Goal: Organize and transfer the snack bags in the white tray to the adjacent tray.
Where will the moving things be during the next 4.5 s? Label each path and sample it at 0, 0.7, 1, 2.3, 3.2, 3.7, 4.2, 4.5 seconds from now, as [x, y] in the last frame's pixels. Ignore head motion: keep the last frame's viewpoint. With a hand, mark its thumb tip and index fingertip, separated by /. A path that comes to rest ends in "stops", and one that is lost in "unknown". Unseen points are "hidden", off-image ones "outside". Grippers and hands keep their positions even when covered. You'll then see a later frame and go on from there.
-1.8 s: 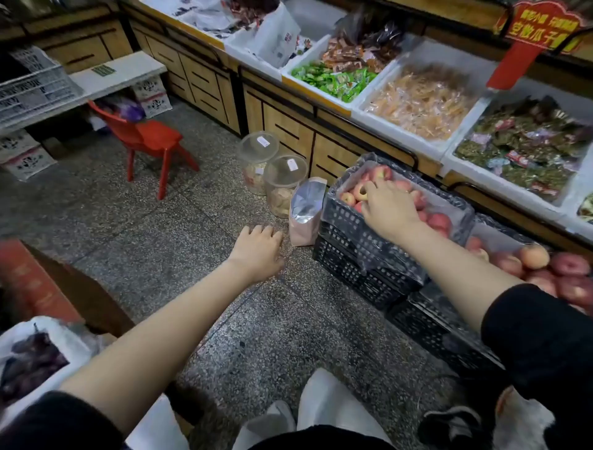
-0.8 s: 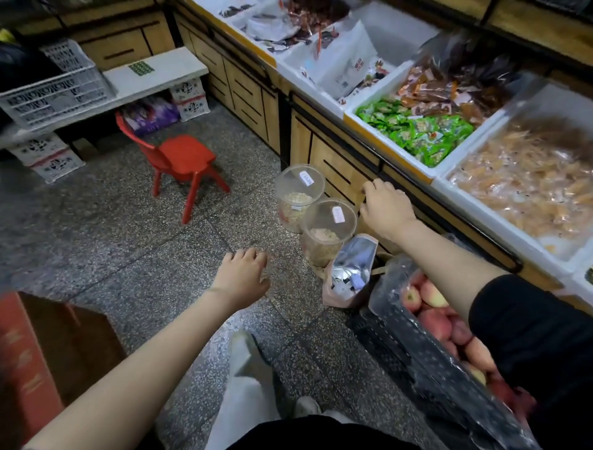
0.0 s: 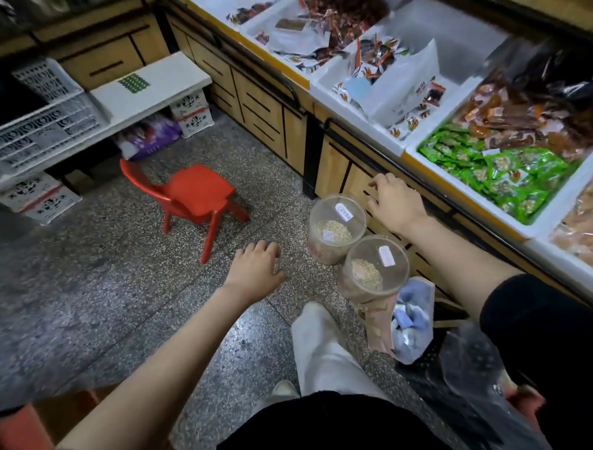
handful of orange-edged snack packets: hidden hidden hidden [247, 22] [247, 22] [246, 23] [245, 5] outside
small dark orange-edged snack packet: hidden hidden hidden hidden hidden [241, 12] outside outside
left hand: [287, 266]/[278, 251] [271, 153]/[263, 144] [239, 122]/[232, 117] [229, 26]/[225, 24] [230, 0]/outside [241, 10]/[249, 8] outside outside
right hand: [370, 193]/[374, 180] [338, 97]/[339, 93] [296, 70]/[297, 65] outside [240, 6]/[256, 4] [237, 16]/[253, 20] [246, 1]/outside outside

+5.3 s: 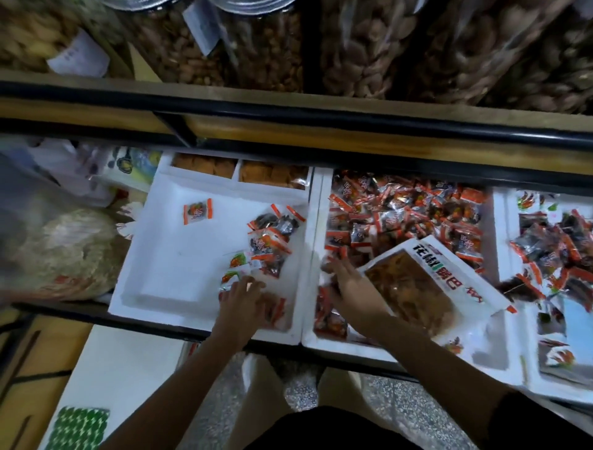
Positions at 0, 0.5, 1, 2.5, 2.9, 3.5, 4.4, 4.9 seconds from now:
bunch of orange-edged snack packets: [270, 251] [270, 251] [271, 259] [346, 227] hidden hidden hidden hidden
single orange-edged snack packet: [197, 212] [197, 212] [197, 212] [197, 212] [197, 212] [207, 217] [273, 224] [264, 235]
pair of dark orange-edged snack packets: [276, 221] [276, 221] [276, 221] [276, 221] [276, 221] [270, 229] [292, 245] [314, 258]
left hand: [257, 317]/[261, 292] [242, 279]/[240, 265] [266, 264]/[268, 249] [325, 231]/[329, 218] [227, 239]/[230, 229] [202, 217]/[201, 208] [272, 228]/[272, 216] [267, 241]/[258, 233]
right hand: [327, 282]/[321, 263] [263, 306]/[271, 286] [270, 268]/[279, 260] [360, 231]/[377, 217] [279, 246]/[287, 221] [269, 244]/[285, 217] [285, 245]/[298, 239] [305, 257]/[320, 251]

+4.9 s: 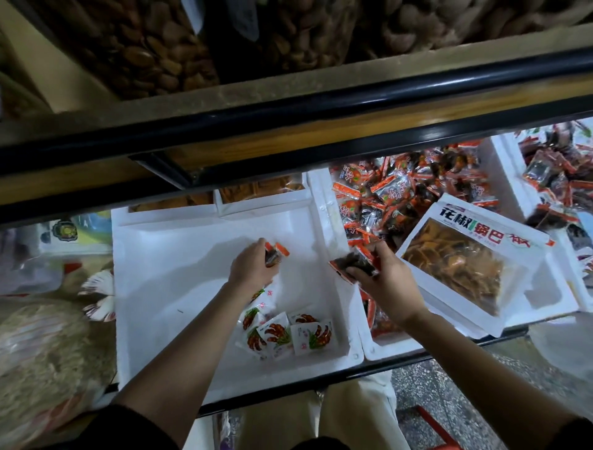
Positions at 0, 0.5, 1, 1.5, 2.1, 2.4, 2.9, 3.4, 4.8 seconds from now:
single orange-edged snack packet: [275, 253] [359, 204] hidden hidden hidden hidden hidden hidden hidden
pair of dark orange-edged snack packets: [355, 264] [414, 220] hidden hidden hidden hidden hidden hidden hidden
bunch of white snack packets: [264, 325] [264, 325] [264, 325] [265, 326] [251, 320] [279, 300] [470, 260] outside outside
small stack of white snack packets: [311, 332] [311, 332] [311, 332] [305, 329] [306, 320] [335, 304] [510, 288] outside outside
left hand: [282, 259]/[268, 254] [376, 204]/[346, 197] [283, 288]/[276, 271] [279, 329]/[260, 292] [264, 324]/[242, 303] [285, 302]/[264, 282] [447, 266]/[414, 235] outside/[574, 184] [408, 233]/[406, 236]
right hand: [346, 266]/[361, 254] [409, 227]/[413, 212] [357, 287]/[345, 270] [302, 331]/[300, 303] [299, 330]/[307, 303] [331, 315]/[342, 286] [488, 294]/[497, 270] outside [523, 276]/[532, 285]

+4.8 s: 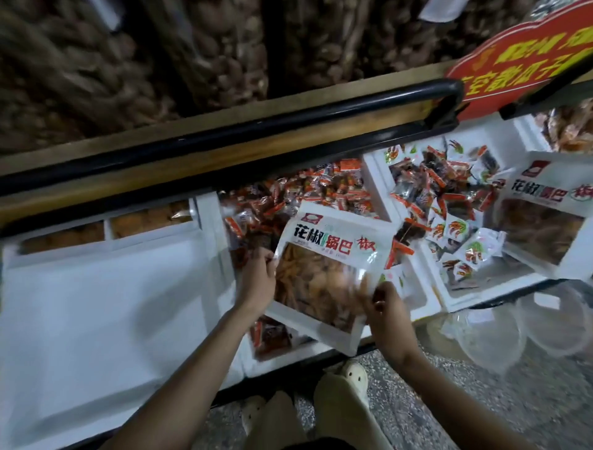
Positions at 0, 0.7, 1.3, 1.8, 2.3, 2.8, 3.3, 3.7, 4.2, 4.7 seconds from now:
large white rice-crisp bag: [324, 274] [97, 341] [89, 355] [84, 343] stops
large white rice-crisp bag: [547, 215] [547, 215] [547, 215] [547, 215] [547, 215] [540, 209] [559, 221] [560, 220] [538, 230] [429, 234]
left hand: [272, 255]/[272, 259] [21, 382]/[20, 385] [23, 405]/[14, 403] [189, 379]/[180, 354] [387, 268]/[381, 247] [516, 222]/[509, 198] [537, 216]/[510, 190] [549, 205]/[527, 201] [539, 220]/[517, 207] [414, 242]/[391, 225]
right hand: [358, 288]/[365, 295] [143, 337]/[142, 331] [135, 361]/[134, 339] [275, 312]/[269, 286] [506, 317]/[502, 289] [557, 238]/outside outside [590, 249]/outside [569, 256]/[585, 264] [454, 270]/[468, 273]

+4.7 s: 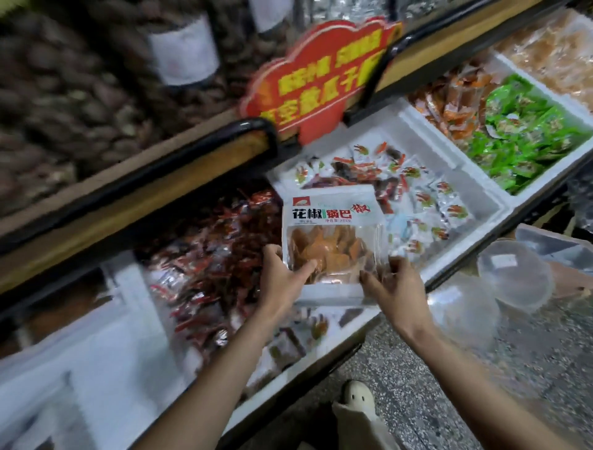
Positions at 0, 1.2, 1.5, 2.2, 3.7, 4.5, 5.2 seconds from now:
large white rice-crisp bag: [334, 244] [111, 417] [121, 409] [83, 444] stops
few white snack packets: [261, 339] [261, 339] [261, 339] hidden [267, 333] [334, 243] [396, 217]
white snack packet with red-green print: [315, 328] [315, 328] [315, 328] [315, 328] [315, 313] [404, 248] [391, 243]
left hand: [313, 258]/[287, 249] outside outside/[63, 448] [302, 318]/[282, 299] [280, 347]/[253, 329] [344, 242]/[318, 238] [355, 230]/[340, 221]
right hand: [359, 272]/[375, 270] outside/[155, 415] [188, 419]/[183, 396] [350, 297]/[339, 274] [308, 321]/[305, 295] [399, 254]/[412, 241] [410, 227]/[402, 201]

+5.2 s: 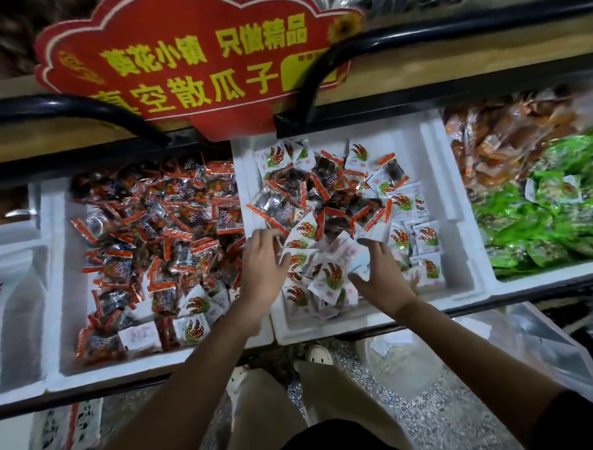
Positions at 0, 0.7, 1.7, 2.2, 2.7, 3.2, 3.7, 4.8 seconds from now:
small white snack packet: [140, 338] [140, 338] [140, 338] [138, 348] [139, 336] [138, 315] [302, 261] [314, 235]
white snack packet with red-green print: [191, 329] [191, 329] [191, 329] [183, 320] [174, 321] [193, 312] [328, 267] [337, 238]
left hand: [288, 250]/[279, 233] [255, 253]/[249, 245] [151, 303]/[148, 288] [151, 345]/[148, 326] [146, 346]/[146, 340] [135, 296]/[130, 303] [296, 251]/[295, 242] [157, 334]/[153, 303]
right hand: [349, 273]/[358, 240] [281, 226]/[296, 208] [206, 301]/[209, 274] [176, 337]/[198, 302] [155, 332]/[170, 310] [187, 299]/[197, 311] [315, 258]/[334, 256] [212, 323]/[230, 289]

